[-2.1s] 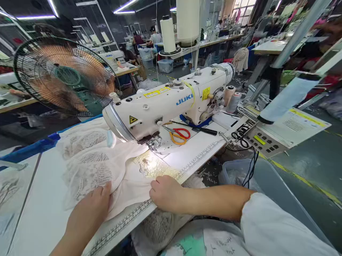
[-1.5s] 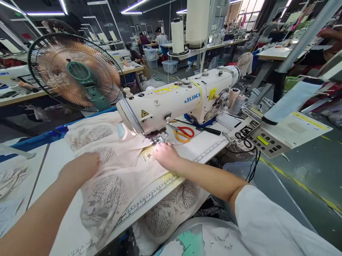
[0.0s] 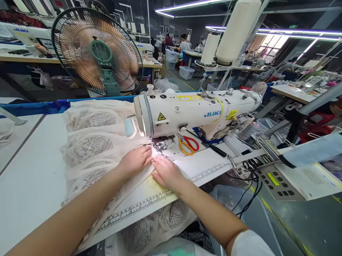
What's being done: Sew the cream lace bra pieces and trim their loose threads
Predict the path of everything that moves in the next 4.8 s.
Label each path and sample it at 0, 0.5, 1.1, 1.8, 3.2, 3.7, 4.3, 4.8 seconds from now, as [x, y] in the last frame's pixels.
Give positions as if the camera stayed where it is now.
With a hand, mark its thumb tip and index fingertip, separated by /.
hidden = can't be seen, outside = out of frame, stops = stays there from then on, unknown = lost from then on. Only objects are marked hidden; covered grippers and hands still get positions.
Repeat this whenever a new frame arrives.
cream lace bra: [99, 167] [99, 163] [102, 161] [100, 157] [101, 157] [96, 133] stops
cream lace bra: [158, 224] [158, 224] [158, 224] [158, 224] hidden [175, 244] [103, 187] [98, 192]
left hand: [152, 157]/[152, 154] [152, 155]/[152, 154] [151, 165]/[156, 161] [144, 148]/[150, 149] [103, 204]/[110, 187] outside/[176, 222] [63, 178]/[74, 166] [155, 169]/[157, 161]

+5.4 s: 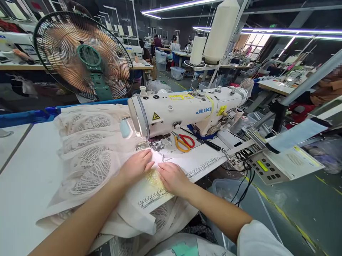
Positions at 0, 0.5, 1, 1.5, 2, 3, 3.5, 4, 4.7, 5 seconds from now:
cream lace bra: [96, 188] [94, 182] [96, 182] [95, 180] [102, 178] [108, 185] [107, 180] [103, 181] [107, 179] [106, 177]
left hand: [152, 161]/[153, 155] [148, 158]/[150, 154] [145, 168]/[152, 161] [142, 158]/[148, 155] [141, 153]/[145, 152] [89, 170]/[94, 175] [146, 148]/[144, 150] unknown
right hand: [159, 177]/[155, 172] [153, 175]/[150, 168] [152, 176]/[150, 170] [154, 174]/[150, 170] [138, 194]/[140, 185] [165, 174]/[163, 176] [144, 180]/[144, 169] [141, 186]/[139, 173] [148, 181]/[145, 178] [150, 177]/[148, 175]

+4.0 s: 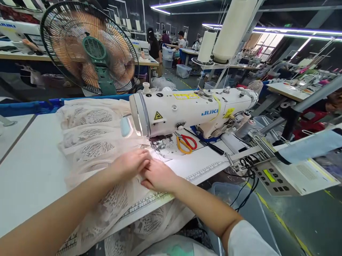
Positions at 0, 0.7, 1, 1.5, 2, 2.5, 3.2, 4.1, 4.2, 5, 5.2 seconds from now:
cream lace bra: [102, 178] [102, 176] [101, 174] [99, 173] [101, 170] [99, 169] [103, 165] [109, 165] [108, 164] [114, 159] [105, 159]
right hand: [139, 186]/[139, 172] [146, 182]/[143, 178] [149, 178]/[147, 176] [151, 174]/[147, 174] [152, 172]/[149, 171] [153, 171]/[148, 171] [152, 170]/[149, 165] [152, 172]/[150, 163] [152, 172]/[150, 163] [152, 173]/[150, 165] [152, 179]/[149, 172]

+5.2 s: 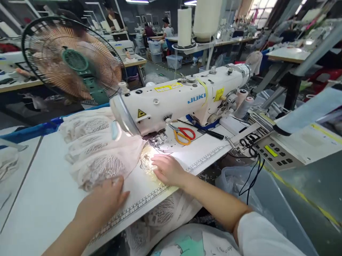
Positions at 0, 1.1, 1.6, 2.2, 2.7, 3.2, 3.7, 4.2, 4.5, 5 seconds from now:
cream lace bra: [104, 165] [109, 156] [107, 158] [98, 150] stops
cream lace bra: [160, 220] hidden [156, 225] [178, 242] [123, 209] [111, 197] [106, 202] [105, 198] [107, 195] [104, 197]
left hand: [124, 189]/[121, 180] [107, 191]/[108, 178] [99, 193]/[104, 180] outside/[166, 218] [70, 196]/[95, 172] [93, 183]/[98, 169] [152, 167]/[151, 158] [146, 151]/[148, 155] [151, 146]/[149, 146] [149, 149]/[148, 152]

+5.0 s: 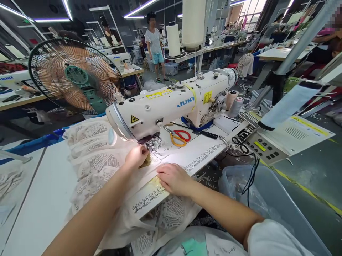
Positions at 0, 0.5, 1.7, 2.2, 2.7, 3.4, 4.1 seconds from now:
cream lace bra: [104, 201] [107, 202] [106, 197] [104, 196] [103, 192] [100, 192] [105, 190]
left hand: [147, 152]/[145, 156] [70, 176]/[77, 174] [150, 160]/[149, 157] [149, 161]/[148, 156] [144, 161]/[147, 161] [147, 169]/[151, 165] [143, 164]/[148, 160]
right hand: [160, 182]/[158, 180] [160, 183]/[158, 180] [155, 187]/[151, 178] [155, 187]/[149, 178] [149, 185]/[144, 173] [153, 171]/[151, 174] [154, 171]/[153, 173]

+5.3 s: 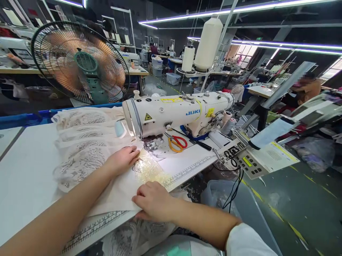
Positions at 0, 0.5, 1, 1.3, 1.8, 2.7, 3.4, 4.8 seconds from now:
cream lace bra: [99, 174] [102, 179] [106, 186] [100, 174] [104, 180] [100, 181] [98, 175] [96, 174]

